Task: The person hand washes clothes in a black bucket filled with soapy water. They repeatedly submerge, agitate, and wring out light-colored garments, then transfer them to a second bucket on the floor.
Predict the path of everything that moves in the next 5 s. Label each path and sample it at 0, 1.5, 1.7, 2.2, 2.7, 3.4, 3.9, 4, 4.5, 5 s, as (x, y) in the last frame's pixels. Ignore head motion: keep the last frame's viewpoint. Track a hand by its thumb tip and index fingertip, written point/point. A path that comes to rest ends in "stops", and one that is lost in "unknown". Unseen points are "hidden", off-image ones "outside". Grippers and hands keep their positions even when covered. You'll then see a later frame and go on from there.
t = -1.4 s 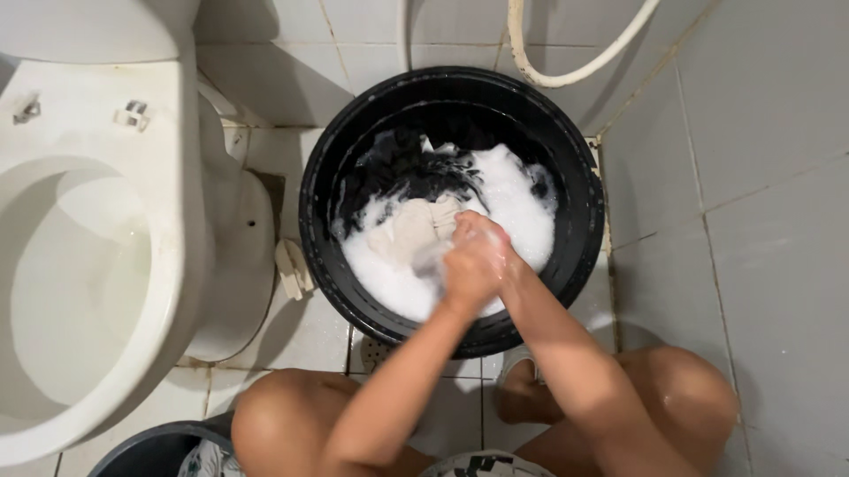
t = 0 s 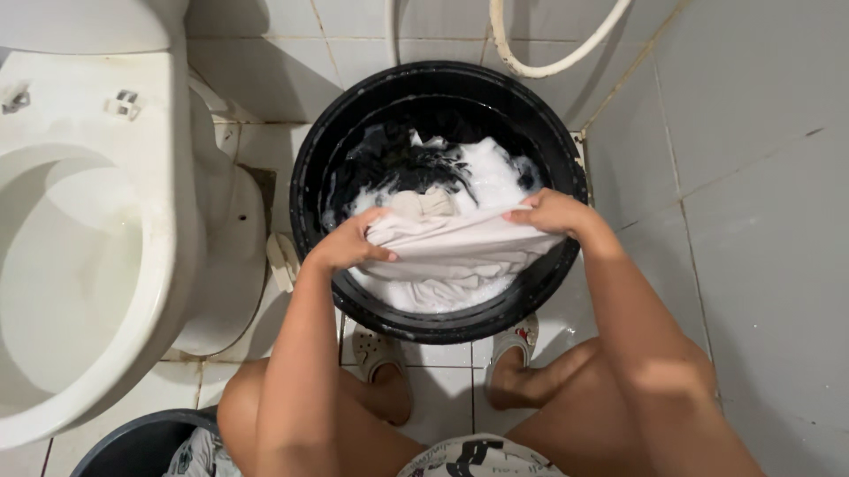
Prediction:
wet white shirt: (454, 246) (467, 217) (455, 203) (428, 246) (446, 220) (457, 243) (427, 246) (452, 229) (443, 195) (451, 197)
left hand: (393, 258)/(392, 221) (417, 249)/(402, 235) (389, 189)/(398, 168) (448, 183)/(445, 197) (410, 157)/(410, 159) (472, 189)/(467, 193) (468, 181)/(463, 186) (423, 151)/(428, 170) (314, 141)/(340, 157) (398, 171)/(407, 170)
right hand: (507, 217)/(515, 215) (509, 158)/(495, 160) (526, 145)/(489, 155) (449, 191)/(426, 204) (448, 186)/(418, 199) (461, 191)/(438, 203) (454, 187)/(431, 197) (453, 184)/(425, 195) (524, 148)/(488, 145) (512, 156)/(488, 149)

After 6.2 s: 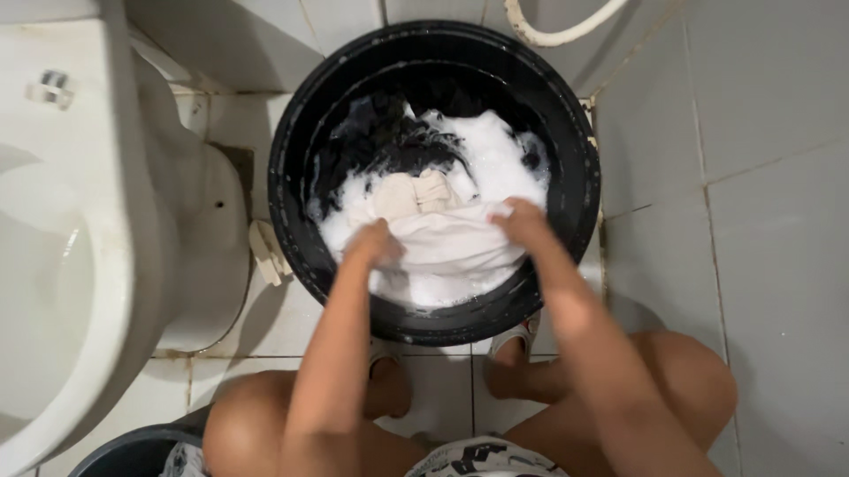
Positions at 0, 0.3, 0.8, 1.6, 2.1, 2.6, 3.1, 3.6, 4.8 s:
wet white shirt: (448, 241) (451, 251) (461, 255) (453, 210) (466, 261) (456, 242) (417, 207) (462, 181) (455, 197)
left hand: (407, 267)/(399, 238) (452, 264)/(431, 257) (460, 282)/(449, 262) (464, 159)/(464, 117) (469, 136)/(462, 139) (471, 132)/(465, 148) (313, 54)/(355, 86) (449, 259)/(444, 231) (381, 104)/(376, 127)
right hand: (484, 220)/(503, 205) (454, 266)/(479, 246) (463, 273)/(480, 260) (484, 120)/(448, 129) (454, 130)/(429, 142) (449, 129)/(426, 144) (451, 275)/(449, 256) (500, 121)/(468, 132) (503, 147)/(500, 156)

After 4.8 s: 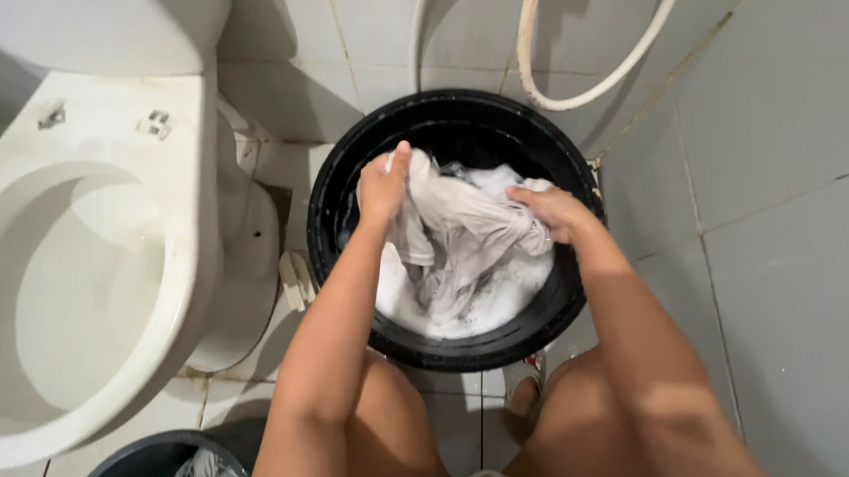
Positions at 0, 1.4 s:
wet white shirt: (464, 232) (431, 220)
left hand: (404, 150)/(399, 170) (431, 150)/(411, 171)
right hand: (507, 191)/(505, 200) (487, 157)/(459, 184)

